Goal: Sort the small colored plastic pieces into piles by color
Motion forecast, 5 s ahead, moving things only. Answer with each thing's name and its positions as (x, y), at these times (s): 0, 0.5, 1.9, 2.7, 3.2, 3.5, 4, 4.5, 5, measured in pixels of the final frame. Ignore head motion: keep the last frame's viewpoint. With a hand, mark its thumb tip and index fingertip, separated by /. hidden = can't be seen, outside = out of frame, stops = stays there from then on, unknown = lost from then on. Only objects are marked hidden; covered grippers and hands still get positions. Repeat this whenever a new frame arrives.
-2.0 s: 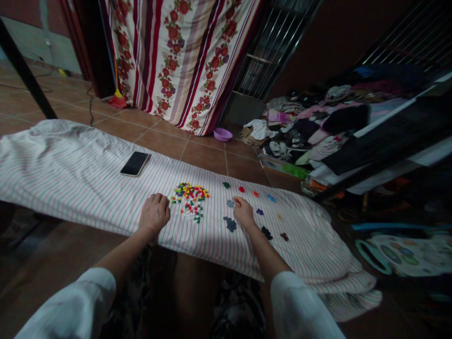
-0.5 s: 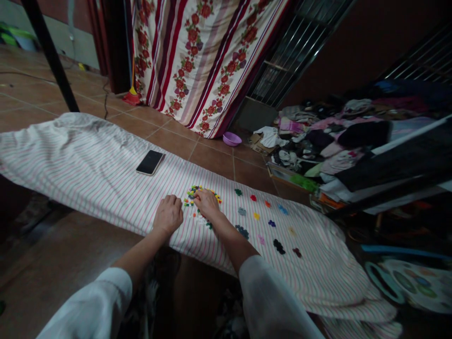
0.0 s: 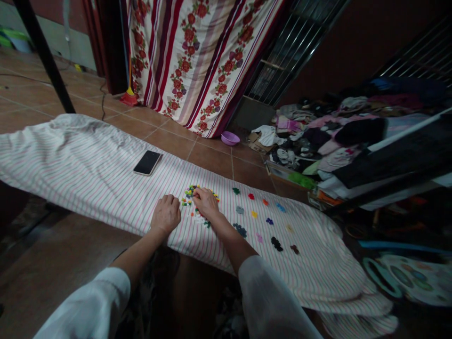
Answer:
small dark gray plastic piece: (194, 194) (207, 204) (242, 225) hidden hidden hidden hidden hidden hidden
small dark gray plastic piece: hidden hidden hidden hidden hidden (189, 194) (193, 192) (213, 203) (241, 222)
right hand: (196, 197)/(193, 197) (208, 207)/(207, 205) (246, 225)/(241, 226) (201, 203)/(197, 202) (192, 197)/(190, 197) (190, 197)/(189, 197) (195, 195)/(193, 194) (215, 205)/(214, 204) (244, 225)/(240, 222)

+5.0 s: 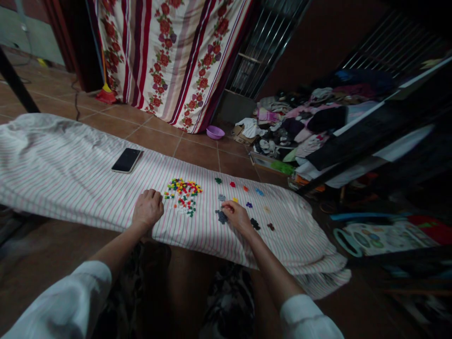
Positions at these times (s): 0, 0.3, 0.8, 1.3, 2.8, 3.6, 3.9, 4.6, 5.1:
small dark gray plastic piece: hidden hidden hidden hidden (170, 187) (188, 193) (209, 201) (221, 213) (219, 213)
right hand: (225, 209)/(221, 207) (221, 216)/(216, 215) (224, 216)/(215, 215) (221, 212)/(214, 213) (172, 188)/(169, 189) (192, 195)/(187, 194) (212, 204)/(208, 203) (224, 215)/(220, 213) (222, 215)/(218, 212)

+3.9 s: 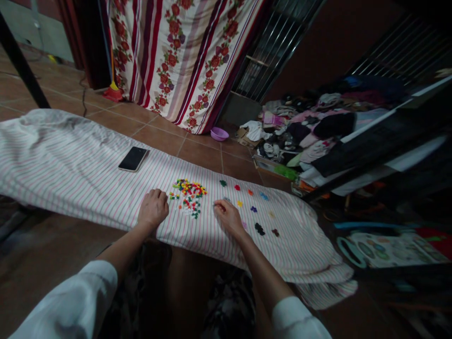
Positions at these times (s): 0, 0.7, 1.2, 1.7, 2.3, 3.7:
small dark gray plastic piece: (214, 204) (225, 217) (224, 217) hidden hidden hidden
right hand: (217, 208)/(212, 205) (228, 219)/(225, 216) (227, 219)/(223, 216) (219, 217)/(213, 213) (192, 216)/(191, 207) (182, 199)/(179, 200)

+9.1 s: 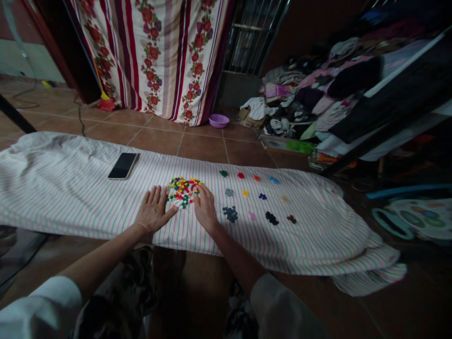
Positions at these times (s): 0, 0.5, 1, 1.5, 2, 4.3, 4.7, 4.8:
left hand: (175, 208)/(164, 190) (187, 190)/(185, 178) unknown
right hand: (196, 195)/(194, 186) (211, 195)/(210, 188) (213, 195)/(210, 189) (215, 194)/(211, 188) (214, 194)/(210, 189) (221, 195)/(214, 190) stops

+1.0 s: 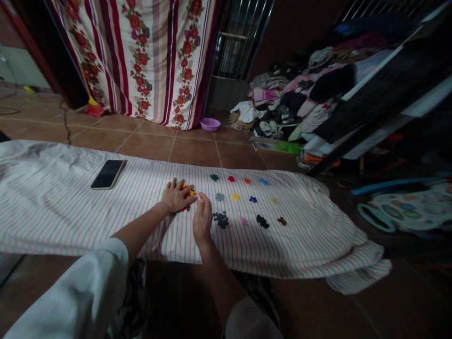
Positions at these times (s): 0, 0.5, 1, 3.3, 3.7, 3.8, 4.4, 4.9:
pile of mixed colored plastic pieces: (180, 199) (180, 201) (176, 201) (174, 197) (173, 198) (172, 197) (171, 199) (174, 200)

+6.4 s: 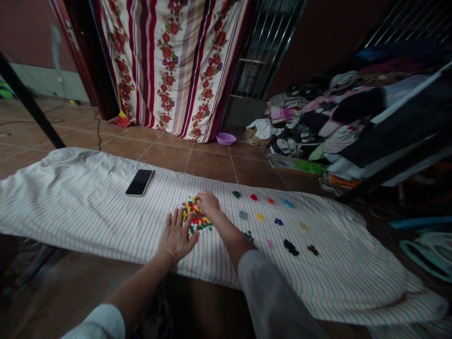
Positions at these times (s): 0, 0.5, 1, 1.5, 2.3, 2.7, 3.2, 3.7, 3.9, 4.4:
small black plastic piece: hidden (195, 197) (197, 210) (236, 236) (297, 247) (294, 247) hidden hidden hidden hidden
right hand: (199, 200)/(194, 200) (198, 199)/(194, 200) (200, 213)/(199, 210) (239, 240)/(238, 238) (301, 249)/(296, 245) (303, 253)/(293, 244) (305, 251)/(299, 245) (278, 225)/(273, 221) (232, 212)/(227, 210) (197, 203)/(193, 204)

